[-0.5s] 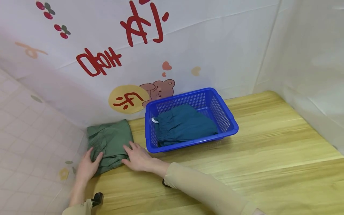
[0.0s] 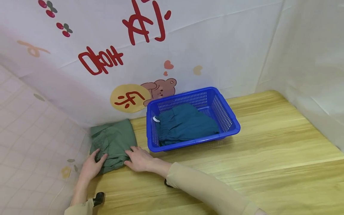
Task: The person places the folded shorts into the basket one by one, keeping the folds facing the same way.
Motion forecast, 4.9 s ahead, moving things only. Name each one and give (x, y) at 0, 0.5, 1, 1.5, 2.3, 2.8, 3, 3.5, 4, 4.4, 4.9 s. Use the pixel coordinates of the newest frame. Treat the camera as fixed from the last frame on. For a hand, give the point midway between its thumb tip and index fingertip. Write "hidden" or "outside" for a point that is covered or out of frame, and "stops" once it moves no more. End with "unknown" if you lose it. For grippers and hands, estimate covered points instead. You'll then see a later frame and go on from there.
folded olive green shorts: (112, 145) (115, 155) (117, 160) (120, 166) (131, 177) (147, 184) (155, 184) (174, 183) (192, 180) (200, 177) (201, 178)
left hand: (101, 151) (99, 159) (98, 158) (100, 162) (113, 175) (127, 183) (134, 183) (152, 179) (172, 174) (182, 166) (182, 172)
right hand: (124, 157) (131, 149) (134, 151) (137, 153) (147, 163) (161, 171) (168, 171) (186, 167) (201, 161) (210, 159) (209, 161)

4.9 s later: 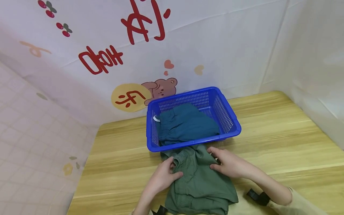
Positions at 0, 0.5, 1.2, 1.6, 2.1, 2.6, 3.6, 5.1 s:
folded olive green shorts: (199, 180) (201, 180) (195, 154) (193, 151) (188, 132) (187, 104) (187, 115) hidden
left hand: (181, 173) (182, 175) (168, 160) (162, 157) (156, 139) (156, 107) (163, 111) unknown
right hand: (208, 163) (207, 166) (216, 145) (215, 139) (211, 119) (206, 88) (202, 96) unknown

